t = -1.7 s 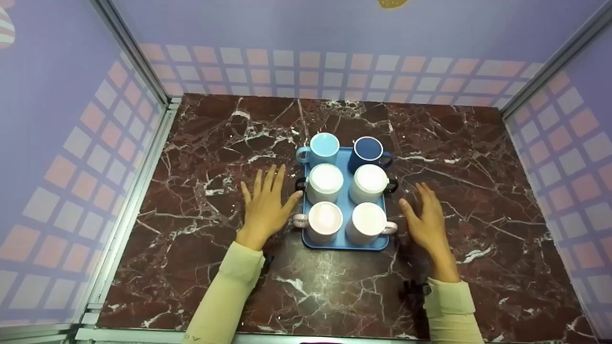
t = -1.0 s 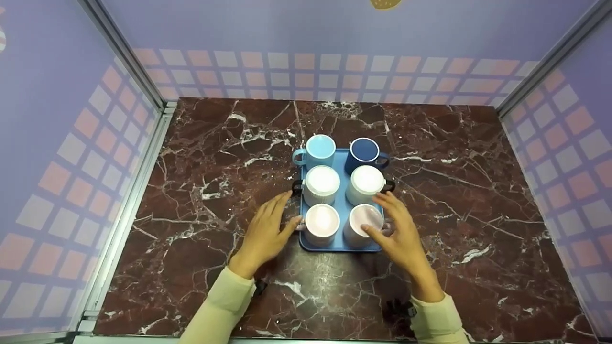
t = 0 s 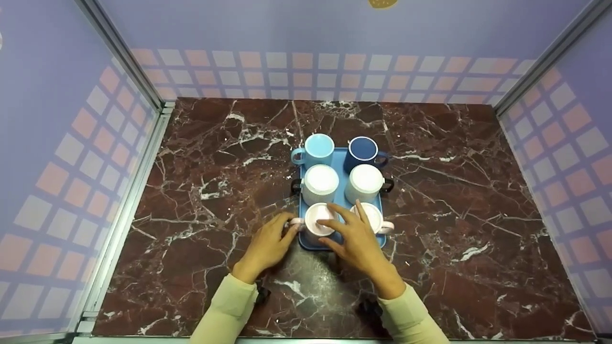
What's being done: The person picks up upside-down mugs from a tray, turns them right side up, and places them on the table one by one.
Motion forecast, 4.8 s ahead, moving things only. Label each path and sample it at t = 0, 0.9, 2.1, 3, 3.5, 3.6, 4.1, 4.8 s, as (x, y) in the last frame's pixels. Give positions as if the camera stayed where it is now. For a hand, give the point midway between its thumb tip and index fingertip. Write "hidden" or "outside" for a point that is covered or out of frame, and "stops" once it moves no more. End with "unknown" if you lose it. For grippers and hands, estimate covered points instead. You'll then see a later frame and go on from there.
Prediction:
pink mug: (320, 223) (322, 222) (339, 214) (360, 215) (360, 216) (362, 215) (363, 213) (360, 218)
left hand: (296, 219) (299, 220) (310, 211) (330, 212) (330, 209) (329, 208) (326, 221) (329, 224)
right hand: (317, 227) (317, 226) (338, 213) (353, 215) (353, 216) (354, 214) stops

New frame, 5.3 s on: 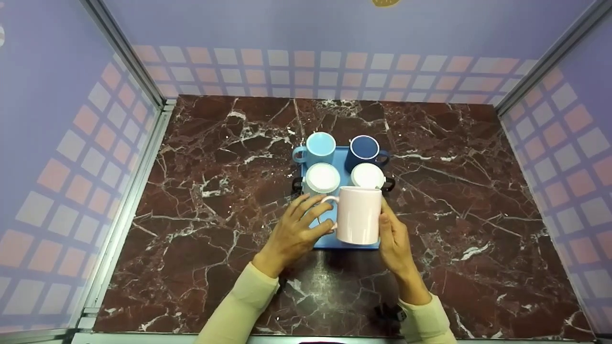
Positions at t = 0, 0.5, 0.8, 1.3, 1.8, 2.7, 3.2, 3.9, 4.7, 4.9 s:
pink mug: (359, 216) (358, 212) (358, 215) (357, 221) (358, 221) (354, 216) (353, 218) (342, 213) (335, 210) (331, 205)
left hand: (329, 223) (328, 223) (327, 226) (329, 221) (330, 218) (328, 210) (326, 212) (316, 208) (310, 206) (305, 202)
right hand: (377, 199) (367, 208) (363, 211) (356, 215) (354, 222) (351, 224) (358, 223) (386, 225) (377, 228) (376, 229)

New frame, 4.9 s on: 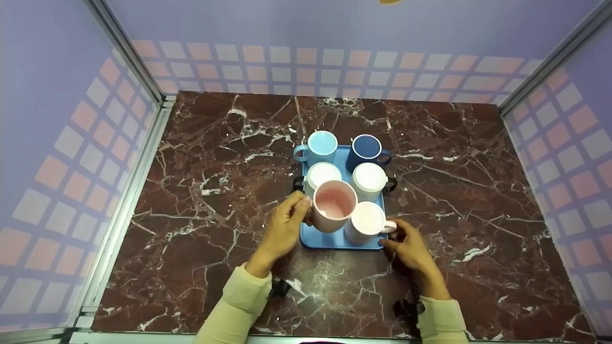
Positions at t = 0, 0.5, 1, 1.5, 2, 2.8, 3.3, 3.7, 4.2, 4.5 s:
pink mug: (333, 205) (308, 183) (281, 160) (258, 145) (248, 143) (243, 144) stops
left hand: (307, 202) (282, 185) (259, 169) (248, 160) (240, 157) (236, 153) (235, 153) (228, 158) (238, 177) (263, 191)

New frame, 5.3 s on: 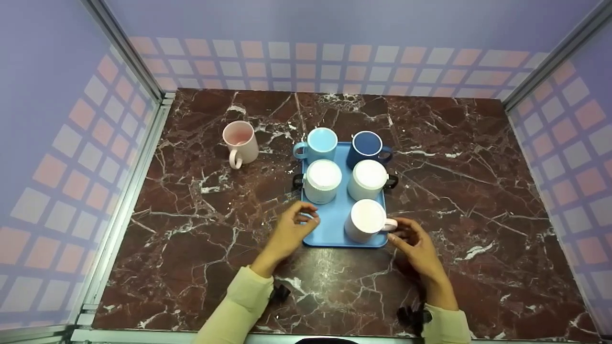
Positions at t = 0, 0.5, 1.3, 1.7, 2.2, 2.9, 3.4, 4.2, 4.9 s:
pink mug: (365, 221) (365, 221) (365, 221) (366, 219) (366, 219) (368, 216) (362, 210) (350, 208) (350, 209)
left hand: (316, 211) (340, 215) (357, 217) (358, 217) (360, 217) (363, 214) (358, 209) (347, 207) (347, 208)
right hand: (387, 224) (391, 219) (383, 219) (383, 219) (384, 219) (387, 215) (383, 208) (369, 204) (370, 208)

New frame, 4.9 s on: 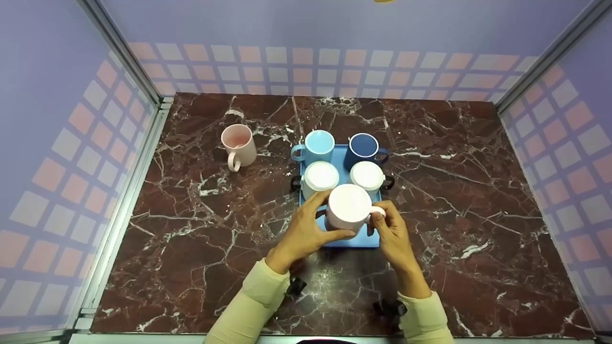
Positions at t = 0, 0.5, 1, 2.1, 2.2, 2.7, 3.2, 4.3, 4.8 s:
pink mug: (348, 209) (351, 210) (351, 212) (349, 215) (349, 215) (347, 215) (349, 207) (351, 205) (351, 194)
left hand: (345, 208) (333, 209) (333, 209) (336, 212) (335, 212) (336, 214) (338, 209) (333, 189) (345, 195)
right hand: (368, 208) (374, 206) (373, 207) (367, 224) (366, 226) (366, 228) (373, 222) (375, 204) (375, 193)

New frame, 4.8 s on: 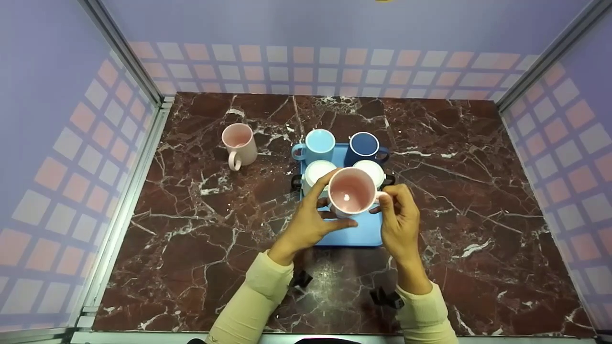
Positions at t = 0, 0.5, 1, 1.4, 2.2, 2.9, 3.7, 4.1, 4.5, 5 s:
pink mug: (351, 193) (349, 189) (352, 192) (350, 192) (355, 193) (357, 193) (355, 194) (356, 193) (364, 191) (397, 184)
left hand: (345, 194) (344, 191) (347, 193) (345, 193) (321, 197) (295, 206) stops
right hand: (375, 192) (375, 187) (374, 190) (373, 191) (376, 190) (378, 190) (377, 191) (379, 191) (386, 191) (418, 187)

